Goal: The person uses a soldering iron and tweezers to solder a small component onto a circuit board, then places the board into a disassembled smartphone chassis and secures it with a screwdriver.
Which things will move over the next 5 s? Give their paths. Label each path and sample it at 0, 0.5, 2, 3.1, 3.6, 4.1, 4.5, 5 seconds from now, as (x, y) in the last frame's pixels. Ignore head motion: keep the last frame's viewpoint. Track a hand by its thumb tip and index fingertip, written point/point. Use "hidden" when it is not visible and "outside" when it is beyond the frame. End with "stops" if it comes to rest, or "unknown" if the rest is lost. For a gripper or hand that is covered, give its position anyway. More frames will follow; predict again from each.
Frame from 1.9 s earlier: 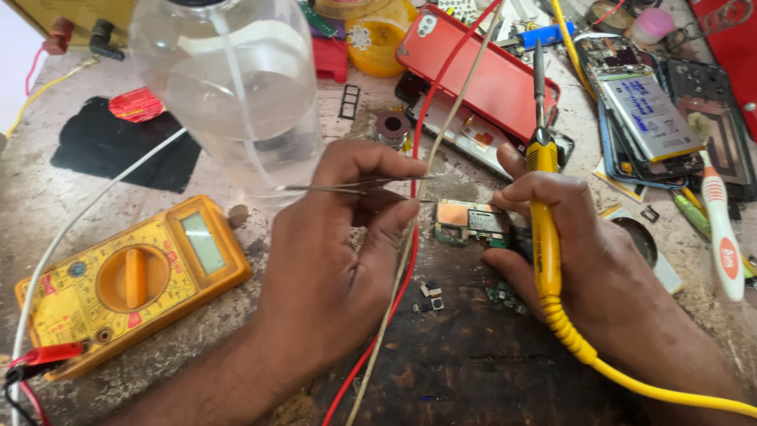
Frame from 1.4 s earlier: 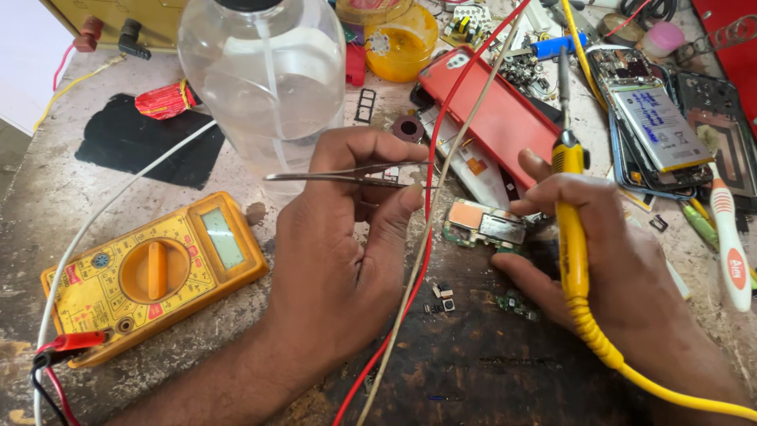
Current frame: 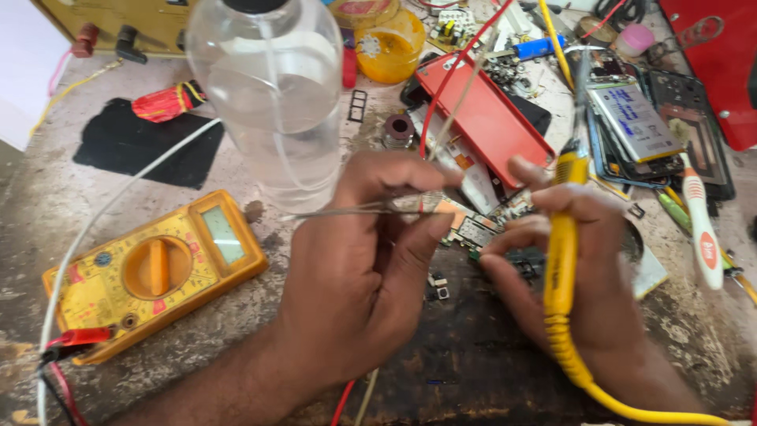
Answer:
yellow soldering iron: (567, 207) (599, 251) (559, 247) (596, 255) (641, 258) (643, 257) (645, 258) (660, 259)
metal tweezers: (373, 209) (435, 221) (433, 219) (438, 222) (438, 218) stops
phone motherboard with copper shield: (470, 227) (483, 235) stops
left hand: (444, 216)/(433, 176) (454, 257)/(454, 228) (451, 252)/(452, 229) (453, 255)/(466, 238) stops
right hand: (481, 258)/(540, 198) (523, 279)/(579, 238) (493, 279)/(542, 241) (519, 276)/(581, 240) (547, 276)/(630, 246) (548, 274)/(631, 246) (550, 277)/(632, 247) (584, 273)/(649, 247)

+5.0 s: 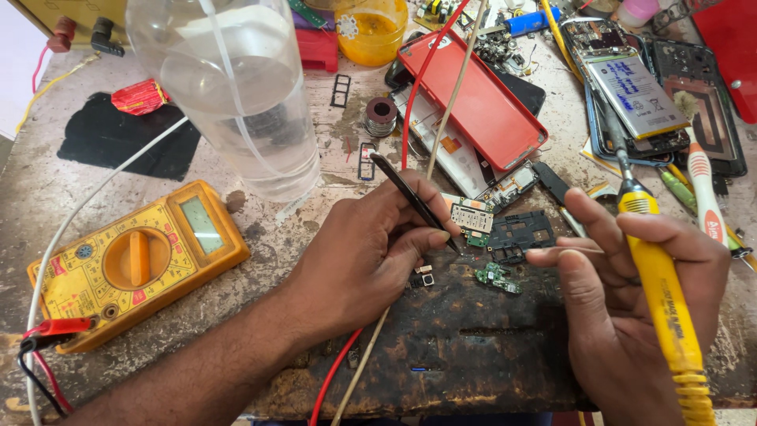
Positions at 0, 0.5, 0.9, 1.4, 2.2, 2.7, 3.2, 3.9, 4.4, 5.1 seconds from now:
yellow soldering iron: (646, 240) (632, 239) (635, 240) (649, 246) (636, 251) (561, 242) outside outside (699, 376) (659, 363)
metal tweezers: (414, 201) (415, 200) (415, 201) (416, 201) (414, 201) (422, 211) (422, 217) (425, 219) (427, 228) (430, 233)
small green circuit board: (497, 278) (497, 278) (497, 278) (497, 278) (497, 278) (478, 271) stops
left hand: (433, 239)/(444, 219) (437, 238)/(444, 217) (434, 236)/(444, 216) (436, 238)/(442, 215) (432, 237)/(444, 216) (444, 251)/(452, 232) (448, 260)/(453, 243) (444, 261)/(453, 245) (444, 270)/(452, 256) (445, 272)/(454, 257)
right hand: (568, 257)/(633, 227) (542, 258)/(621, 228) (541, 259)/(622, 229) (552, 263)/(634, 233) (539, 277)/(623, 243) (497, 275)/(541, 233) outside outside/(738, 339) outside/(725, 350) (701, 381)/(696, 363)

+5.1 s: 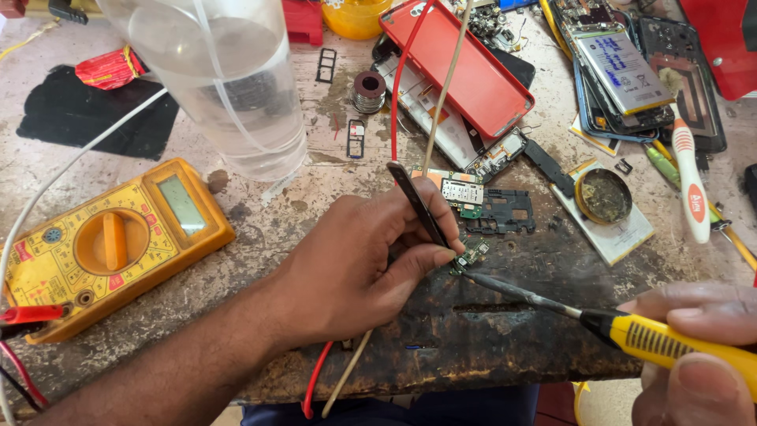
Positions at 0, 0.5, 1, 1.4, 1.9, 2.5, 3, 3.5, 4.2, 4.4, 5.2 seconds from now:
yellow soldering iron: (651, 338) (637, 337) (635, 332) (633, 329) (631, 332) (630, 336) (633, 338) (634, 339) (633, 341) (633, 341) (627, 345)
metal tweezers: (423, 213) (420, 215) (421, 233) (418, 236) (415, 231) stops
left hand: (440, 253)/(448, 237) (438, 256)/(440, 240) (437, 267)/(441, 250) (435, 267)/(441, 252) (434, 268)/(440, 252) (433, 266)/(442, 251) (431, 264)/(440, 251) (430, 263)/(438, 251) (432, 263)/(440, 248) (433, 263)/(441, 251) (428, 262)/(434, 248)
right hand: (692, 354)/(686, 337) (662, 348)/(666, 329) (666, 340)/(663, 330) (662, 336)/(662, 322) (653, 330)/(662, 320) (650, 335)/(662, 326) (654, 337)/(662, 327) (658, 345)/(663, 338) (654, 345)/(665, 338) (660, 349)/(664, 338) (651, 350)/(656, 339)

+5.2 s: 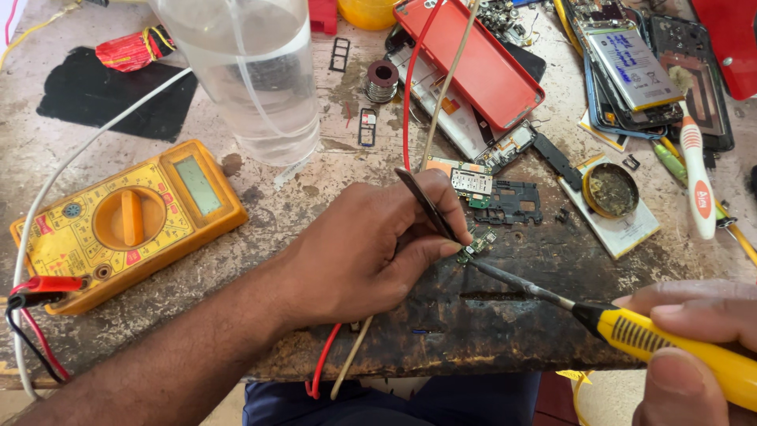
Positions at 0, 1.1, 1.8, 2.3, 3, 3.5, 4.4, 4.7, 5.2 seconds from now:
yellow soldering iron: (641, 335) (643, 320) (667, 342) outside (685, 320) (670, 316) (662, 320) (659, 314) (664, 302)
metal tweezers: (431, 211) (432, 214) (429, 208) (428, 205) (412, 274) (410, 270) (409, 269) (410, 274) (409, 278)
left hand: (444, 246)/(452, 232) (447, 255)/(454, 235) (449, 250)/(453, 233) (452, 252)/(456, 229) (447, 283)/(442, 257) (444, 279)/(435, 254) (442, 281)/(436, 256) stops
right hand: (667, 339)/(669, 330) (672, 331)/(673, 322) (715, 360)/(699, 330) outside/(741, 287) (716, 305)/(692, 268) (704, 298)/(687, 261) (703, 298)/(687, 259) (704, 296)/(688, 258) (709, 297)/(694, 258)

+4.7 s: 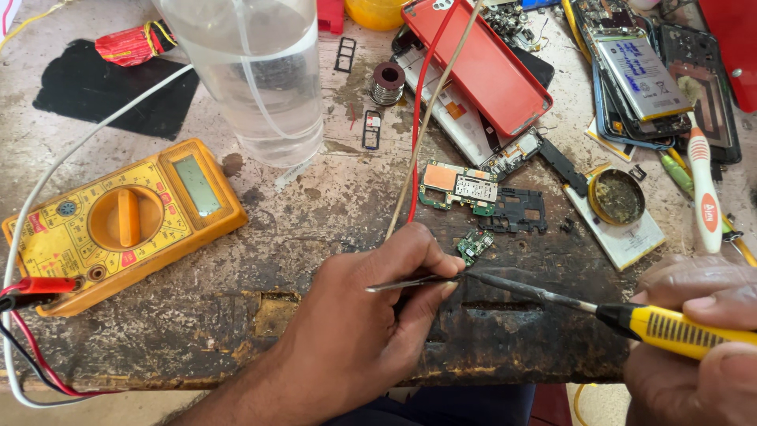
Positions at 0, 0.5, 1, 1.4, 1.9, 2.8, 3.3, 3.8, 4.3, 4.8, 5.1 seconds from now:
yellow soldering iron: (665, 328) (670, 316) (673, 312) (671, 298) (665, 302) (680, 309) (682, 310) (685, 260) (550, 241) (581, 247) (606, 238)
metal tweezers: (413, 283) (411, 287) (411, 289) (411, 291) (411, 283) (412, 282) (411, 281) (389, 263) (374, 254) (385, 262) (369, 254)
left hand: (447, 288)/(439, 267) (447, 292)/(440, 272) (447, 294)/(441, 273) (446, 292)/(439, 274) (446, 291)/(438, 268) (446, 291)/(440, 268) (447, 291)/(442, 265) (430, 274)/(432, 248) (423, 263)/(407, 236) (432, 275)/(431, 245) (417, 261)/(405, 233)
right hand: (712, 311)/(695, 271) (718, 313)/(702, 272) (714, 308)/(698, 265) (714, 301)/(700, 259) (714, 302)/(697, 261) (723, 303)/(709, 259) (729, 306)/(713, 262) (673, 311)/(661, 247) (480, 285)/(533, 251) (508, 281)/(561, 254) (522, 270)/(588, 236)

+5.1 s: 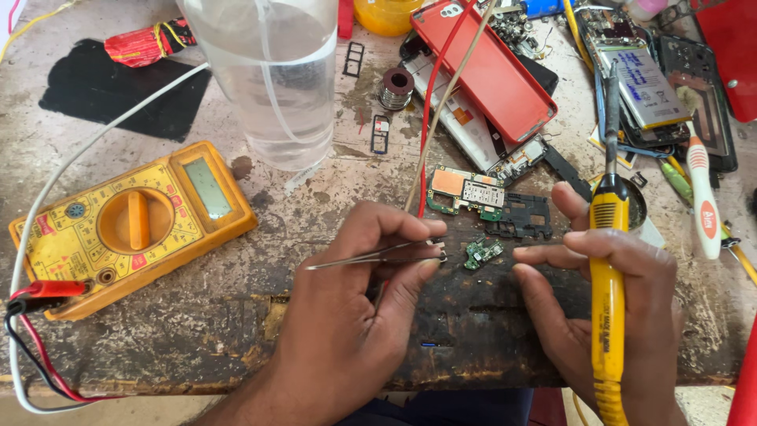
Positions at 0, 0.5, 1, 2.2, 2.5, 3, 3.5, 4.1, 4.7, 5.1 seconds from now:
yellow soldering iron: (609, 243) (740, 233) hidden outside outside outside stops
metal tweezers: (378, 256) (362, 236) (516, 127) (467, 91) (448, 70) (429, 41) (431, 102) (428, 106) hidden hidden
red phone back cover: (483, 71) (483, 71) (483, 71) (483, 71) (483, 71) (504, 43) outside stops
silver smartphone chassis: (462, 120) (462, 120) (462, 120) (462, 120) (462, 120) (462, 120) (468, 98) (531, 64) (459, 119) (453, 133)
left hand: (425, 263)/(414, 235) (422, 258)/(414, 221) (471, 210)/(467, 150) (416, 152)/(431, 85) (403, 156)/(415, 79) (409, 139)/(417, 88) (420, 163)/(435, 126) (401, 168)/(416, 149) (458, 120)/(456, 97) (442, 103)/(443, 83)
right hand: (524, 272)/(589, 240) (755, 299)/(750, 259) unknown

